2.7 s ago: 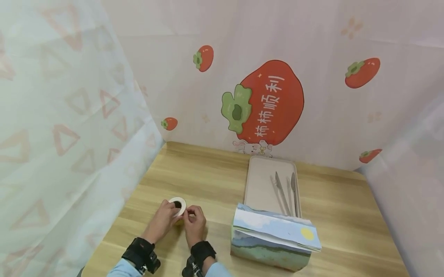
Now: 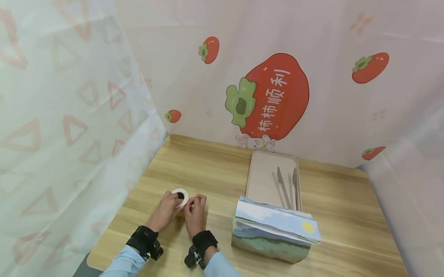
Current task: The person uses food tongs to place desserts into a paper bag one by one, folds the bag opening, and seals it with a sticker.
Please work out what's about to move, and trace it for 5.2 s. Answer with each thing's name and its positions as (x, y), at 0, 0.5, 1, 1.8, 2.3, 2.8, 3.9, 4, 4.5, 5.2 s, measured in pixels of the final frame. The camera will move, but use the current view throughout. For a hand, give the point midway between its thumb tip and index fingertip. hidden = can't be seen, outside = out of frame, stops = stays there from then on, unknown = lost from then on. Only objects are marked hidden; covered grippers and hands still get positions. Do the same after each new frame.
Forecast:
yellow sticker strip: hidden hidden hidden hidden hidden hidden (192, 203) (194, 202) (200, 206) (204, 212)
right hand: (184, 204) (184, 202) (184, 201) (184, 202) (185, 201) (184, 202) (190, 203) (193, 205) (203, 208) (203, 214)

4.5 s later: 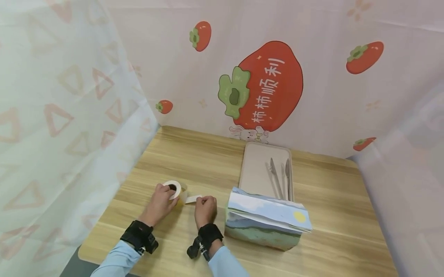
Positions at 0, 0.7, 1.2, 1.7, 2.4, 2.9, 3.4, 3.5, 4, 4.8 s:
yellow sticker strip: (193, 199) (197, 206) (199, 214) (205, 219) (232, 233) (253, 243) (275, 245) (277, 244) (275, 237) (270, 228)
left hand: (173, 198) (174, 199) (192, 225) (189, 225) (222, 227) (244, 225) (256, 207) stops
right hand: (196, 201) (196, 207) (202, 213) (211, 220) (237, 241) (240, 224) (269, 229) (273, 229) (272, 224) (269, 219)

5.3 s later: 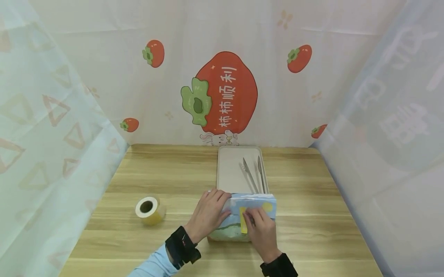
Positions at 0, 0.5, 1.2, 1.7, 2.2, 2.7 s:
left hand: (228, 206) (228, 206) (227, 206) (228, 206) (226, 205) (219, 205)
right hand: (241, 215) (246, 220) (249, 218) (244, 214) (247, 220) (253, 202)

